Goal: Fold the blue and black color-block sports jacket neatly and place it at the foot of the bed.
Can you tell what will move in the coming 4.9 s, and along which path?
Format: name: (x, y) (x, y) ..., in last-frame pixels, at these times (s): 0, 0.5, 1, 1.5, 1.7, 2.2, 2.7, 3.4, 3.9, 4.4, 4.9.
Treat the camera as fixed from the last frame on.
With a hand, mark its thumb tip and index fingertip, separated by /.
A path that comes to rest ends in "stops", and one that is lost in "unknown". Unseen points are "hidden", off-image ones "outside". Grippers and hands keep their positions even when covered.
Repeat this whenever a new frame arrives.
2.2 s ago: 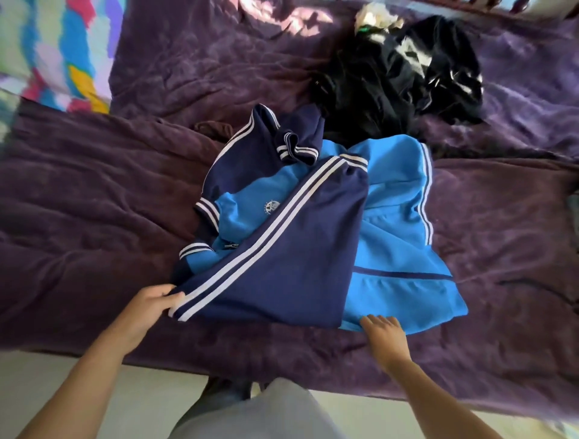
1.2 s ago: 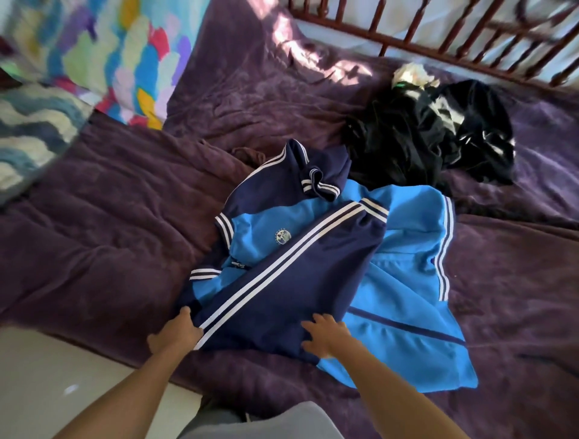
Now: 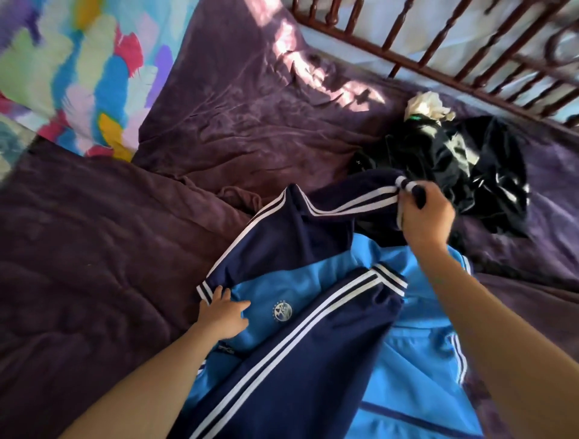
blue and navy sports jacket: (326, 326) outside (341, 383) (331, 362) (329, 357) (336, 361) (329, 350) (344, 358) (328, 329) (325, 350) (328, 363)
left hand: (245, 316)/(248, 295) (273, 281)/(284, 289) (294, 377)/(293, 371) (243, 384)/(243, 379) (263, 372)/(259, 366) (297, 322)/(297, 332) (262, 331)/(267, 328) (262, 266)/(269, 262) (237, 238)/(231, 226) (244, 377)/(230, 346) (195, 417)/(179, 378)
right hand: (406, 188)/(407, 186) outside outside outside outside outside outside/(467, 434) (370, 335)/(378, 325) (352, 239)/(363, 225) (311, 369)/(317, 360) outside

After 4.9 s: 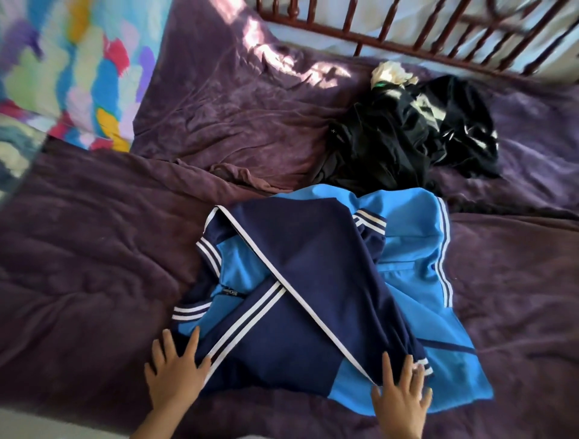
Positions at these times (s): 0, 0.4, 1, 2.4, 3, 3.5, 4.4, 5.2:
blue and navy sports jacket: (321, 294) (326, 301) (319, 307) (314, 310) (388, 299) (374, 291) (370, 292) (442, 295)
left hand: (209, 350)/(191, 321) (189, 333)/(159, 326) (188, 341)/(190, 327) (224, 322)/(225, 308) (385, 350)/(373, 332) (301, 361)/(293, 342) (324, 362)/(305, 324) (434, 413)/(436, 373)
right hand: (370, 398)/(380, 365) (378, 377)/(386, 348) (258, 327)/(260, 298) (260, 199)/(256, 202) (417, 274)/(394, 256) (355, 334)/(334, 308) (349, 206)/(345, 207) (455, 379)/(452, 342)

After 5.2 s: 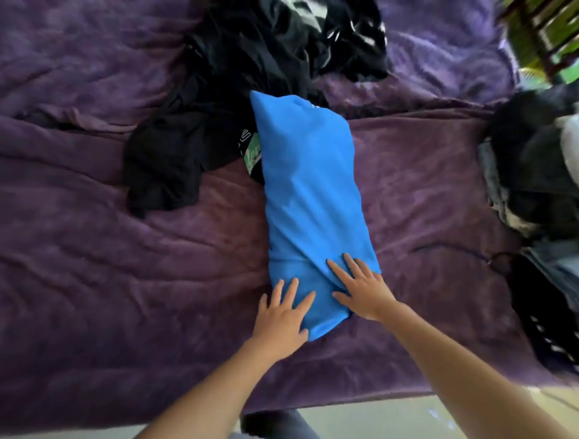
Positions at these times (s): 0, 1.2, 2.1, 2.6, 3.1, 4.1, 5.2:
blue and navy sports jacket: (312, 208) (317, 226) (279, 242) (286, 226) (284, 223) outside outside
left hand: (307, 326)/(312, 287) (295, 321)/(309, 298) (263, 231)/(225, 198) (255, 333)/(264, 270) (229, 297)/(251, 267) (360, 357)/(471, 310) outside
right hand: (331, 289)/(328, 254) (367, 325)/(349, 305) (290, 285)/(285, 251) (295, 309)/(278, 253) (318, 280)/(294, 247) outside outside

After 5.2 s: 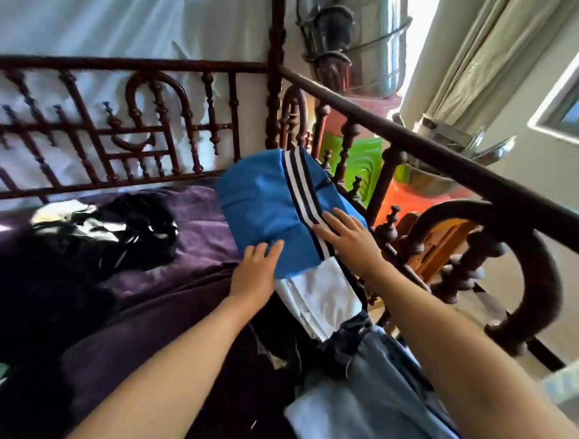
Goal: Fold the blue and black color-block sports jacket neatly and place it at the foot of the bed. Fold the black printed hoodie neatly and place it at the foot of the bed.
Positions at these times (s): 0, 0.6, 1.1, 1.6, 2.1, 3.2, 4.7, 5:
blue and navy sports jacket: (282, 210) (310, 288) (249, 298) stops
black printed hoodie: (41, 303) (41, 303) (41, 303) (41, 303) (41, 303) (41, 303) outside outside
left hand: (270, 271)/(277, 235) (276, 324)/(283, 288) (7, 389)/outside unknown
right hand: (337, 239)/(317, 223) (317, 300)/(322, 290) (170, 323)/(175, 304) unknown

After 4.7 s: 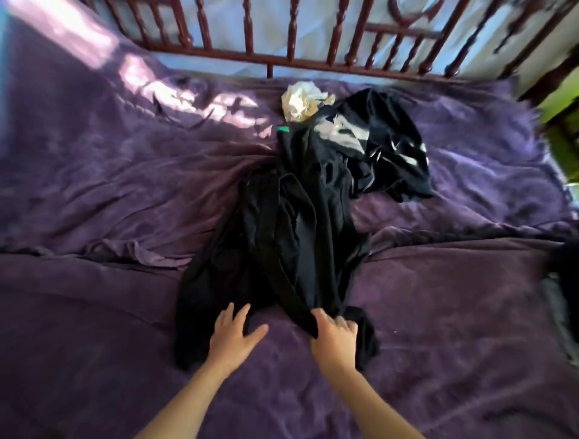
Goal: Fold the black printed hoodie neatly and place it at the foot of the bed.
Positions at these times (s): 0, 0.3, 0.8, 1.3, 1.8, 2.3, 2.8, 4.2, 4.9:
black printed hoodie: (308, 235) (306, 306) outside outside outside outside outside (290, 323) (286, 308)
left hand: (265, 322)/(246, 299) (279, 376)/(264, 314) outside unknown
right hand: (306, 355)/(309, 324) outside/(321, 422) unknown

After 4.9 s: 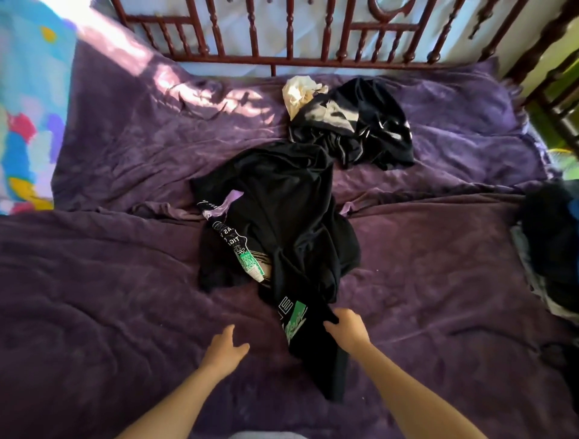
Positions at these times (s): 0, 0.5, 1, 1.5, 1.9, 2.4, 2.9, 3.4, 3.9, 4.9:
black printed hoodie: (280, 235) (344, 230) (345, 231) (343, 226) (346, 210) (376, 210) (298, 242) (228, 230) (223, 248) (257, 43)
left hand: (247, 341)/(231, 322) (266, 343)/(251, 324) (298, 304)/(284, 294) (309, 271)/(307, 259) (339, 274)/(326, 240) (410, 276)/(366, 215) (120, 213)/(112, 194) unknown
right hand: (327, 321)/(332, 327) (517, 251)/(545, 244) (378, 296)/(386, 279) (343, 284)/(341, 274) (374, 233)/(376, 229) outside unknown

